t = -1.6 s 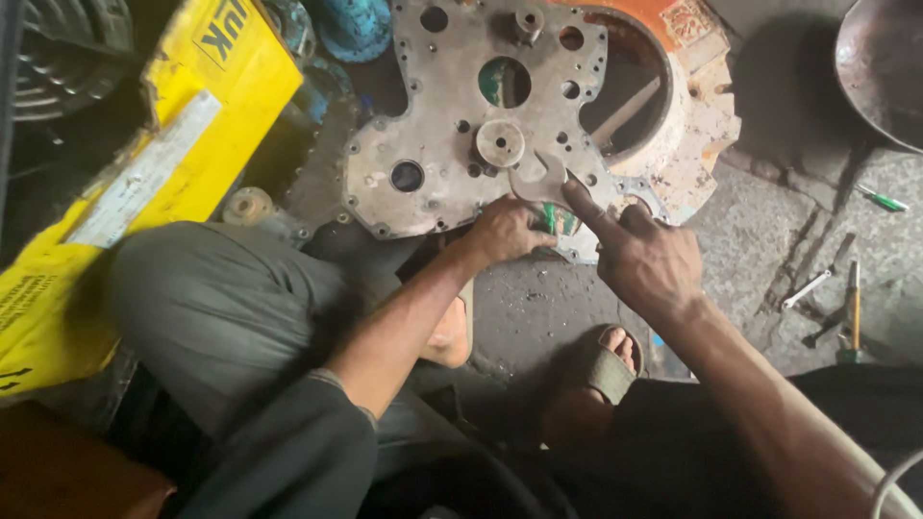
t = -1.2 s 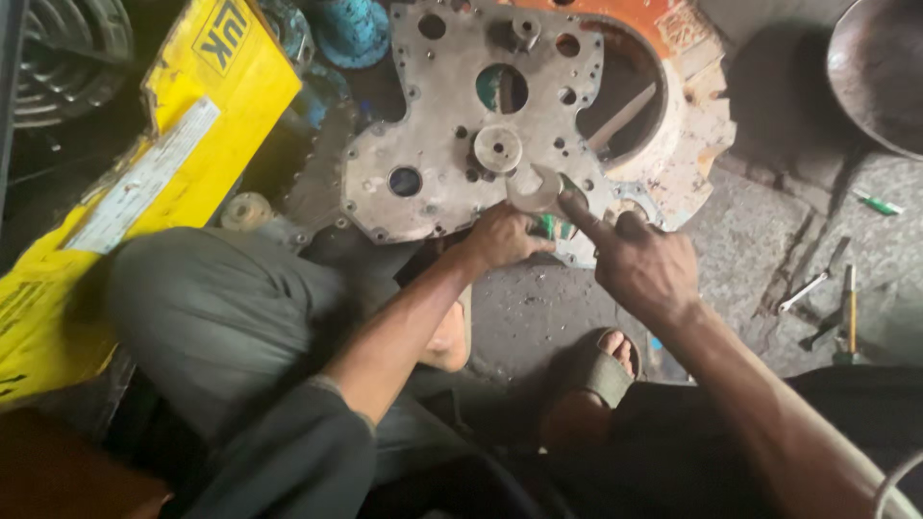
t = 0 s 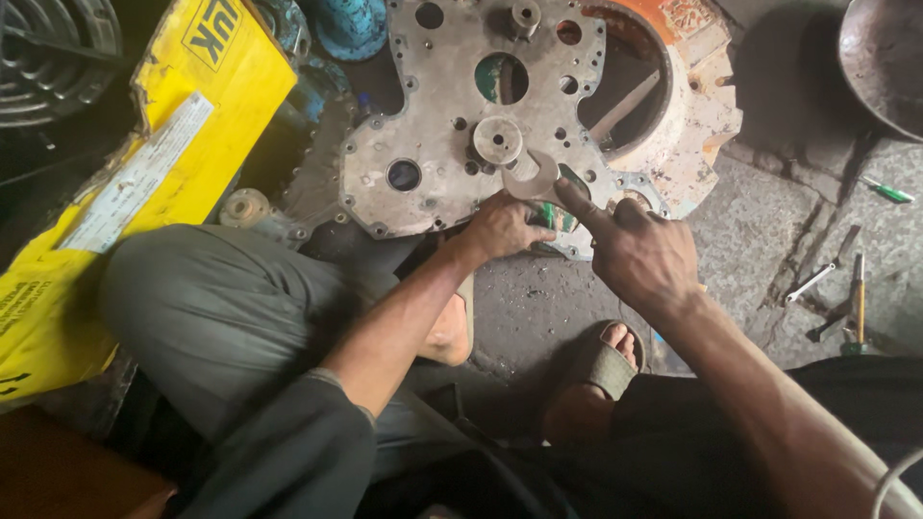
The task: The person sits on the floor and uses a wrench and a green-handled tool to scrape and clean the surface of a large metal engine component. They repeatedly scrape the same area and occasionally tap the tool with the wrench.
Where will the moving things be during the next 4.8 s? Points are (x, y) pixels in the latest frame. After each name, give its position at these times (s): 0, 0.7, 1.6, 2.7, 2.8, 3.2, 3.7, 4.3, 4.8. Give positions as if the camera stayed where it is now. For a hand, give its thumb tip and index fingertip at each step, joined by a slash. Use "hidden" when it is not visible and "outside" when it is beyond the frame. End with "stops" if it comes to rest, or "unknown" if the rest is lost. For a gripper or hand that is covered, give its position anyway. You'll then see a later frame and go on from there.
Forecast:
large open-ended steel wrench: (548, 186) (556, 189) (556, 179) (557, 184) (563, 190) (562, 181) (562, 184) (600, 142) (601, 151)
green-handled scraping tool: (548, 216) (551, 218) (554, 215) (557, 218) (558, 219) (558, 217) (560, 217) (523, 199) (536, 187)
left hand: (556, 238)/(539, 208) (558, 239)/(547, 215) (558, 241)/(547, 223) (563, 244)/(549, 219) (565, 245)/(552, 214) (563, 246)/(553, 227) (564, 245)/(551, 229) (545, 225)/(551, 219) (554, 215)/(552, 193)
right hand: (610, 227)/(556, 181) (611, 238)/(562, 187) (613, 225)/(571, 176) (619, 230)/(573, 183) (626, 236)/(575, 186) (618, 231)/(576, 182) (625, 232)/(573, 183) (641, 205)/(621, 141) (656, 220)/(623, 146)

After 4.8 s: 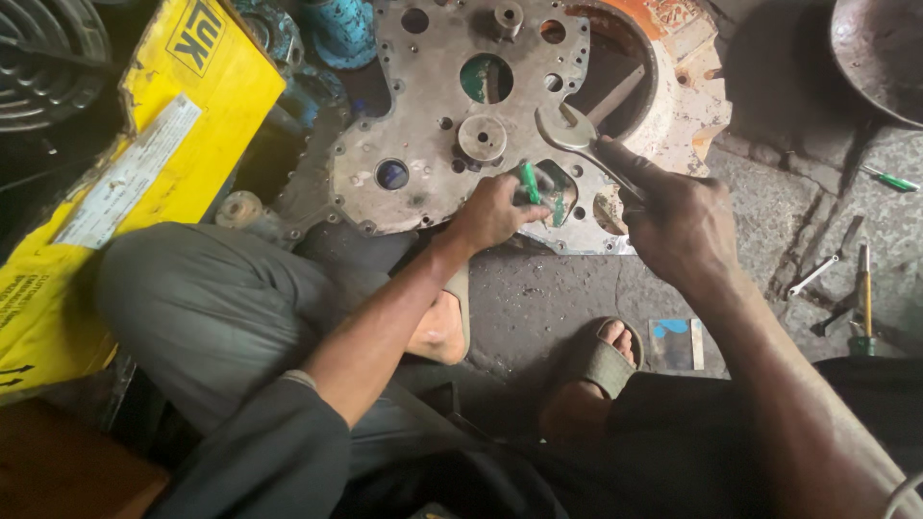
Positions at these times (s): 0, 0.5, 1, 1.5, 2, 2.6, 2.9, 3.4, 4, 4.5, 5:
large open-ended steel wrench: (586, 146) (578, 149) (564, 154) (578, 162) (582, 171) (586, 167) (583, 160) (577, 173) (580, 156) stops
green-handled scraping tool: (529, 186) (550, 195) (560, 198) (568, 200) stops
left hand: (548, 213)/(545, 191) (559, 225)/(545, 209) (563, 223)/(545, 220) (568, 223)/(563, 215) (571, 221)/(561, 212) (568, 224)/(563, 214) (571, 223)/(563, 213) (569, 226)/(559, 218) (567, 218)/(554, 216) (570, 228)/(573, 220) (569, 224)/(569, 211)
right hand: (642, 212)/(607, 140) (629, 212)/(596, 145) (617, 189)/(580, 149) (628, 212)/(592, 160) (631, 219)/(593, 164) (632, 221)/(598, 166) (624, 209)/(596, 164) (628, 220)/(590, 170) (624, 209)/(594, 148) (616, 209)/(594, 157) (616, 211)/(592, 166)

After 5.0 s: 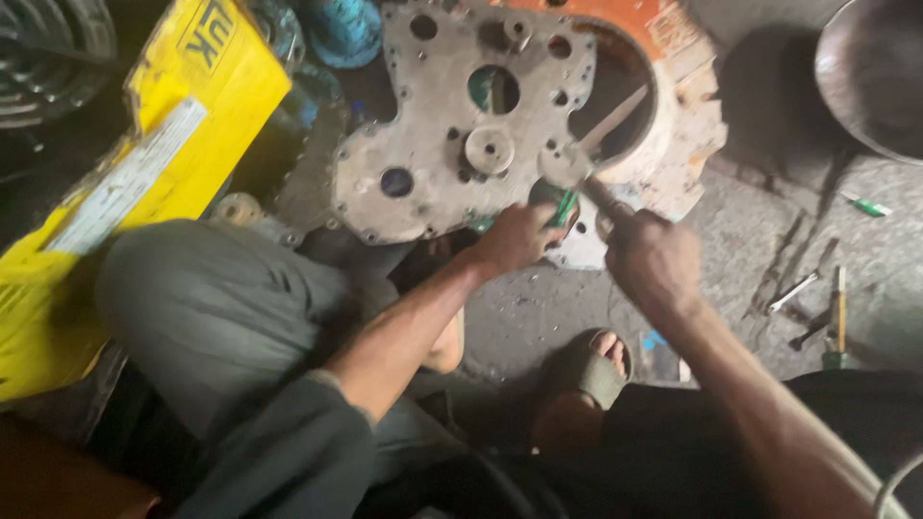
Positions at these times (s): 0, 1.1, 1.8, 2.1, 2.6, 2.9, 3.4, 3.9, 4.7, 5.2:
large open-ended steel wrench: (578, 176) (587, 167) (581, 173) (587, 169) (594, 169) (593, 168) (571, 172) (574, 169) (549, 180) (542, 204)
green-handled scraping tool: (564, 209) (569, 209) (570, 210) (570, 210) (570, 209) (570, 208) (557, 210) (556, 210) (525, 235) (539, 234)
left hand: (564, 235)/(564, 222) (565, 234)/(556, 229) (568, 237)/(558, 227) (564, 233)/(556, 224) (567, 234)/(553, 230) (570, 236)/(557, 229) (564, 238)/(547, 231) (561, 240)/(547, 227) (546, 243)/(536, 235) (557, 244)/(543, 233)
right hand: (614, 226)/(592, 181) (623, 225)/(602, 166) (609, 223)/(597, 178) (626, 225)/(604, 167) (625, 228)/(608, 169) (631, 228)/(607, 174) (611, 227)/(583, 175) (619, 223)/(591, 165) (600, 240)/(566, 177) (609, 240)/(557, 198)

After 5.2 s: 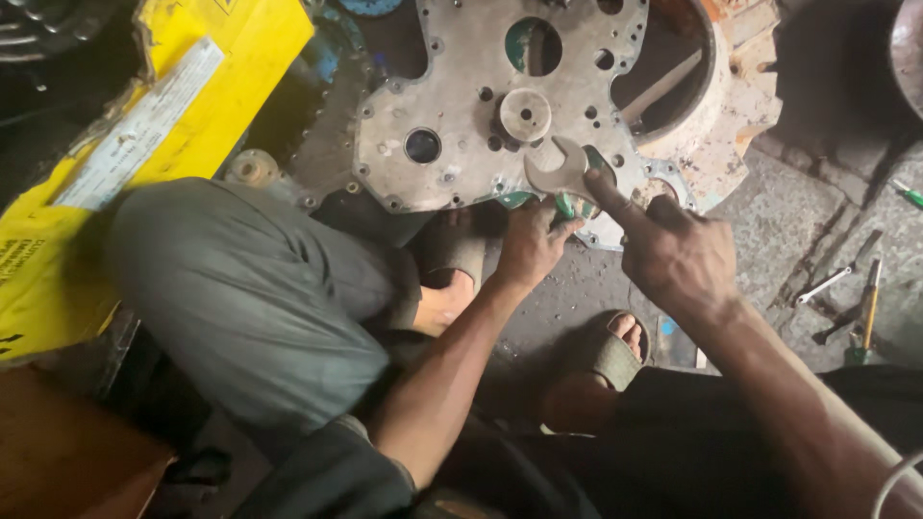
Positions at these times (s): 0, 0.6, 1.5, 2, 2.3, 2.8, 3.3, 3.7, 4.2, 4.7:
large open-ended steel wrench: (574, 177) (584, 184) (580, 177) (585, 178) (584, 182) (583, 180) (582, 181) (579, 180) (591, 165) (584, 172)
right hand: (643, 220)/(592, 172) (655, 230)/(603, 185) (639, 228)/(597, 175) (647, 227)/(600, 172) (644, 235)/(603, 180) (647, 230)/(599, 176) (647, 236)/(600, 181) (649, 227)/(595, 178) (646, 226)/(612, 166) (650, 223)/(601, 175)

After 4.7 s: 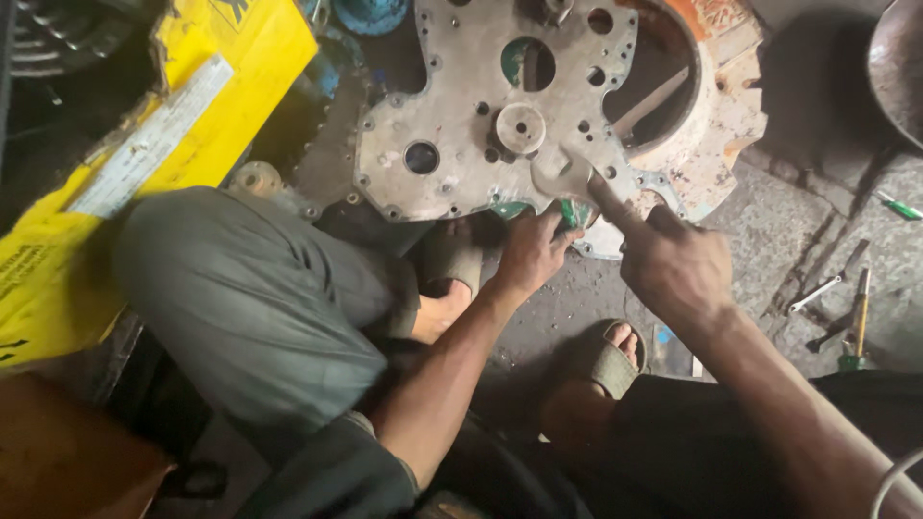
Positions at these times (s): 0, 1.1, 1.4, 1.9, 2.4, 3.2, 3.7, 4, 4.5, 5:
right hand: (643, 232)/(595, 186) (644, 239)/(601, 188) (657, 246)/(604, 203) (649, 234)/(604, 187) (649, 228)/(607, 180) (652, 229)/(608, 177) (651, 232)/(604, 180) (649, 230)/(607, 178) (653, 229)/(602, 183) (649, 242)/(597, 192)

